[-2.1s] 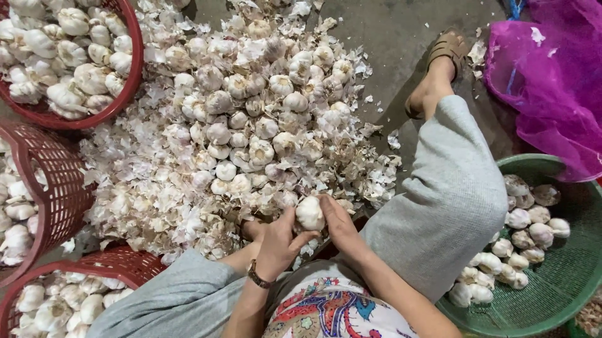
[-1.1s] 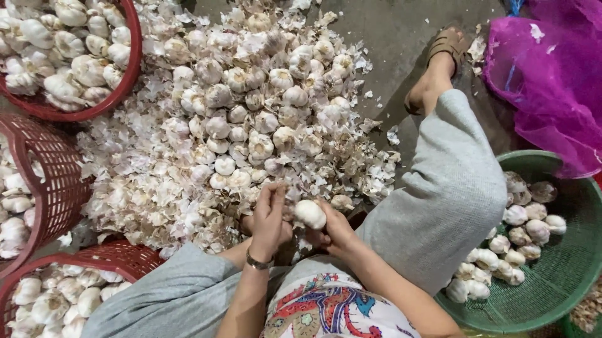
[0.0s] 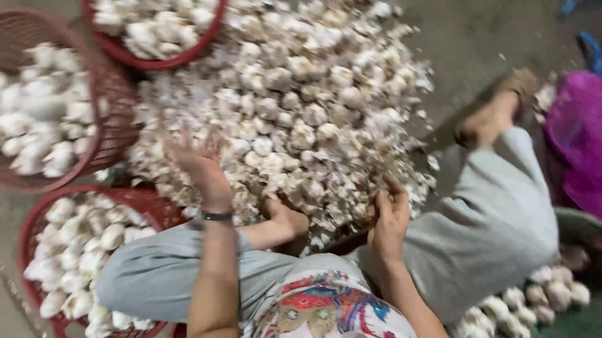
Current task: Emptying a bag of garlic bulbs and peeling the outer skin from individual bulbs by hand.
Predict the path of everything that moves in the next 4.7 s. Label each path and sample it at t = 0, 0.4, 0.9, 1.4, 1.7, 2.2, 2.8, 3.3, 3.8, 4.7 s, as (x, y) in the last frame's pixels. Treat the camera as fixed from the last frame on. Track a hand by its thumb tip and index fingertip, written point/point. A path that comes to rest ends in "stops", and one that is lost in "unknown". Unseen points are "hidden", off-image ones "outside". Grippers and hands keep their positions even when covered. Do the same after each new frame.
white garlic bulb: hidden hidden hidden (341, 187) (311, 190) (316, 200) (236, 110) hidden hidden hidden
white garlic bulb: (372, 209) (372, 209) (372, 209) (372, 209) (372, 209) (372, 209) hidden hidden (357, 189) (335, 212)
left hand: (192, 159)/(188, 144) (326, 189)/(331, 174) (304, 177)/(302, 175) (324, 178)/(336, 175) (299, 173)/(321, 173) (304, 182)/(319, 180) (227, 129)/(232, 121) (378, 224)/(387, 207) (368, 195)/(365, 178) (319, 196)/(326, 174)
right hand: (384, 191)/(386, 179) (396, 194)/(402, 181) (373, 197)/(371, 189) (331, 200)/(339, 179) (369, 182)/(352, 188) (331, 202)/(322, 185) (375, 197)/(376, 178) (491, 202)/(490, 188) (396, 196)/(393, 183) (329, 228)/(337, 191)

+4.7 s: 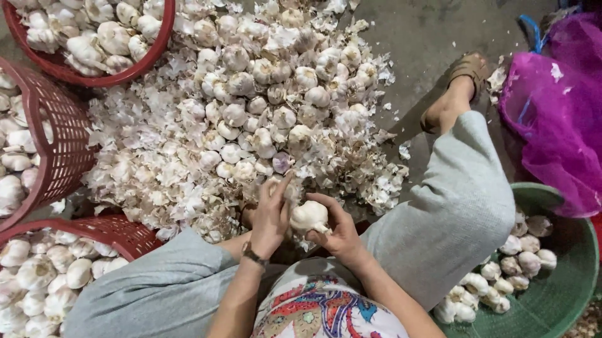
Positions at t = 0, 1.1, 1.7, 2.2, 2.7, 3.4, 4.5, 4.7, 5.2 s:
white garlic bulb: (309, 217) (315, 219) (525, 309) hidden hidden hidden hidden hidden hidden
white garlic bulb: hidden hidden hidden (308, 201) (314, 206) (328, 212) hidden hidden hidden
white garlic bulb: hidden hidden hidden hidden hidden hidden (304, 183) (310, 196) (312, 201)
left hand: (291, 203)/(295, 180) (320, 234)/(315, 192) (301, 207)/(299, 206) (297, 191)/(305, 194) (293, 196)/(300, 202) (325, 225)/(319, 245) (303, 173)/(306, 178) (296, 178)/(315, 192) (301, 191)/(308, 188)
right hand: (303, 235)/(308, 196) (329, 198)/(322, 209) (452, 195)/(431, 209) (317, 207)/(312, 193) (333, 194)/(313, 194) (337, 188)/(321, 200) (313, 205)/(320, 185) (313, 206)/(320, 182) (297, 218)/(318, 180)

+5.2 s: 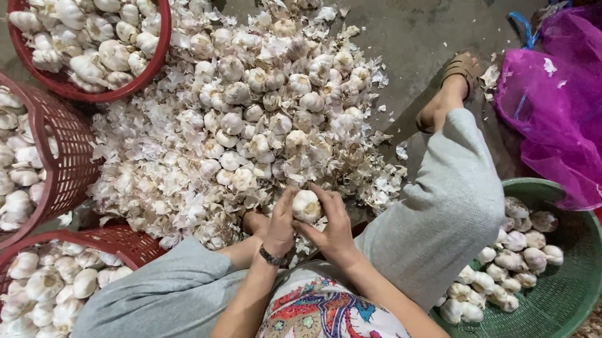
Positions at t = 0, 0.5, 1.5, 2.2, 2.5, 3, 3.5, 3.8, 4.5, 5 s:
white garlic bulb: hidden hidden hidden (310, 214) (315, 220) (304, 220) (296, 220) (132, 99) hidden hidden
white garlic bulb: (244, 178) (244, 178) (244, 178) (244, 178) (244, 178) (244, 178) (244, 178) (244, 178) (257, 171) (284, 213)
left hand: (295, 196)/(302, 193) (295, 207)/(293, 177) (269, 179)/(269, 167) (297, 183)/(316, 202) (313, 227)/(314, 199) (311, 242)/(300, 209) (290, 219)/(300, 213) (191, 136)/(192, 124) (270, 183)/(257, 161) (297, 230)/(288, 187)
right hand: (292, 223)/(311, 184) (333, 189)/(312, 208) (318, 199)/(316, 191) (315, 203)/(300, 190) (327, 196)/(314, 206) (308, 222)/(300, 209) (325, 202)/(321, 219) (317, 196)/(318, 183) (301, 196)/(294, 193) (304, 192)/(296, 202)

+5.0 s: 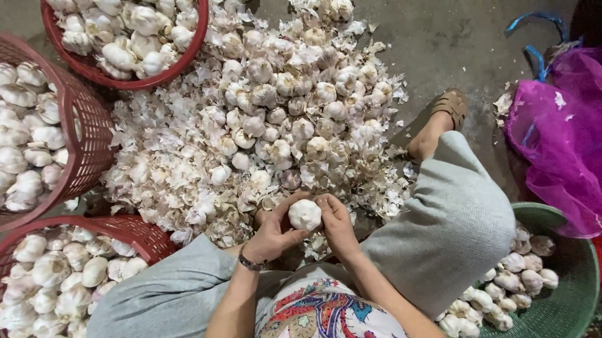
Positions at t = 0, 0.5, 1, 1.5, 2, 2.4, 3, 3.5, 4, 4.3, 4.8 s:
white garlic bulb: (305, 215) (307, 205) (361, 205) (348, 198) hidden hidden hidden hidden hidden hidden hidden
white garlic bulb: hidden hidden hidden (264, 165) (307, 193) (317, 204) (323, 216) (383, 231) hidden hidden hidden
white garlic bulb: hidden hidden hidden hidden (259, 174) (259, 174) (259, 174) (279, 180) (297, 186) (321, 214) (318, 219)
left hand: (313, 234)/(306, 190) (287, 192)/(306, 223) (258, 162)/(248, 149) (262, 149)/(266, 150) (289, 187)/(300, 188) (318, 212)/(320, 187) (327, 227)/(329, 200) (275, 175)/(272, 156) (312, 199)/(305, 171) (315, 214)/(329, 181) (311, 214)/(323, 196)
right hand: (321, 196)/(311, 206) (306, 215)/(310, 191) (380, 198)/(352, 194) (368, 194)/(343, 196) (319, 199)/(316, 181) (327, 192)/(310, 195) (342, 194)/(319, 203) (386, 231)/(363, 215) (330, 195)/(325, 188) (330, 195)/(312, 199) (330, 199)/(313, 203)

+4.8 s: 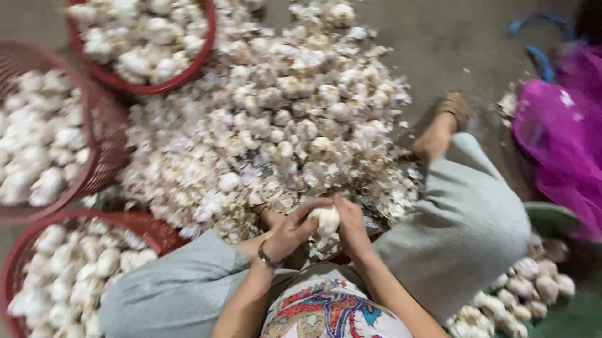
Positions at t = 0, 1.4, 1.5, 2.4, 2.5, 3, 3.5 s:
white garlic bulb: (229, 181) (304, 197) (296, 195) (21, 131) hidden hidden hidden
left hand: (318, 214)/(330, 197) (289, 190)/(300, 179) (281, 185)/(296, 181) (187, 153)/(186, 140) (231, 163)/(213, 153) (177, 156)/(147, 150) (208, 131)/(202, 131)
right hand: (337, 201)/(321, 205) (321, 200)/(318, 188) (330, 195)/(330, 184) (322, 205)/(321, 190) (326, 206)/(325, 192) (330, 206)/(326, 196) (312, 199)/(306, 190)

